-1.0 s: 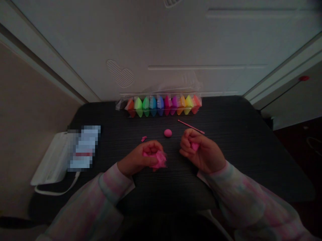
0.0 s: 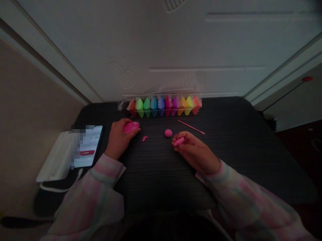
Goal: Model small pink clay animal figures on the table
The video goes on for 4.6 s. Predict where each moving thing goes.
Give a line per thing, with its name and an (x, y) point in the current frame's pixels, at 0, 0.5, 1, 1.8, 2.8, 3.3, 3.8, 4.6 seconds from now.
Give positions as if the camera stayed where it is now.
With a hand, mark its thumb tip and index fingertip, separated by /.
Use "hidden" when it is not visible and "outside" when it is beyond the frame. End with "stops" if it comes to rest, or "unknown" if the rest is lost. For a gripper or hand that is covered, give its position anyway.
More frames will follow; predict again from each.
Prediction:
flattened piece of pink clay: (179, 141) (176, 144) (170, 149) (168, 147) (170, 150) (171, 149) (170, 149) (170, 152)
left hand: (139, 129)/(132, 123) (139, 129)/(132, 121) (165, 148)/(168, 140) (169, 145)/(169, 147) (167, 151)/(168, 150) (163, 146)/(166, 146) (166, 148)/(166, 147) (166, 149)/(166, 150)
right hand: (178, 145)/(179, 138) (175, 146)/(174, 141) (169, 150)/(170, 149) (169, 147)/(170, 146) (171, 149)/(172, 150) (172, 147)/(173, 148) (171, 148)/(172, 150) (168, 153)/(167, 152)

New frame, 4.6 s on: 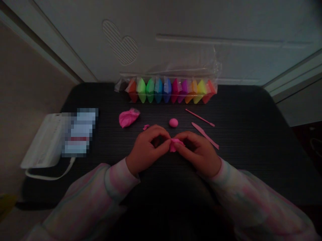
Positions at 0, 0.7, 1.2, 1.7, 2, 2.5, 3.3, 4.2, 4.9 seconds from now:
left hand: (171, 141)/(171, 142) (170, 141)/(169, 144) (171, 138)/(172, 140) (172, 140)/(172, 140) (171, 139)/(166, 140) (164, 128)/(170, 134) (166, 131)/(156, 139) (160, 123)/(160, 135) (167, 131)/(164, 137)
right hand: (174, 145)/(171, 144) (174, 145)/(172, 145) (175, 142)/(174, 143) (176, 141)/(174, 142) (176, 140)/(175, 140) (177, 140)/(177, 140) stops

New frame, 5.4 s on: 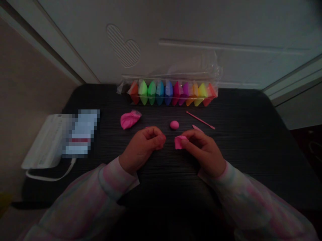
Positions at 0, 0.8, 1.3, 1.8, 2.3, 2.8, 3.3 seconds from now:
flattened piece of pink clay: (180, 142) (180, 142) (180, 141) (180, 141) (178, 142) (173, 143) (171, 140)
left hand: (168, 137)/(161, 142) (151, 123)/(151, 138) (117, 104)/(117, 109) (116, 108)/(118, 107) (158, 133)/(159, 124) (175, 146)/(171, 143) (170, 138)/(171, 139)
right hand: (180, 142)/(179, 141) (179, 140)/(179, 142) (179, 140)/(178, 140) (179, 140)/(178, 139) (178, 139)/(177, 141) (176, 142)/(178, 143) (176, 142)/(171, 140)

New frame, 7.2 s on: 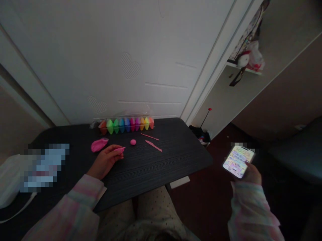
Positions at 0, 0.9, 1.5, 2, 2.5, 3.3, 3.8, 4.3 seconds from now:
smartphone with colorful screen: (238, 161) (236, 160) (234, 159) (234, 159) (234, 160) (240, 163) (240, 173) (238, 170)

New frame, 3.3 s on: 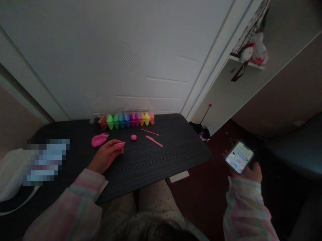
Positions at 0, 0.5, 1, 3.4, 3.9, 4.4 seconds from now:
flattened piece of pink clay: (120, 145) (121, 145) (121, 145) (120, 144) (121, 145) (126, 132)
smartphone with colorful screen: (240, 157) (240, 167) (238, 165) hidden hidden hidden
left hand: (123, 146)/(122, 143) (124, 146)/(122, 144) (123, 146)/(122, 143) (123, 145)/(121, 142) (124, 145)/(122, 142) (129, 132)/(129, 129)
right hand: (255, 163)/(241, 151) (252, 169)/(241, 159) (248, 167)/(237, 157) unknown

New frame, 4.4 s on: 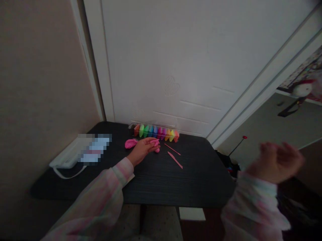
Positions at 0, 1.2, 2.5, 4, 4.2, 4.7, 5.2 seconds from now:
flattened piece of pink clay: (155, 142) (155, 153) (156, 153) (166, 151) (167, 151) (170, 145) (176, 135)
left hand: (157, 143)/(157, 141) (157, 156)/(159, 151) (153, 155)/(156, 154) (151, 155)/(155, 156) (149, 155)/(153, 155) (148, 151)/(154, 145) (144, 130)/(144, 125)

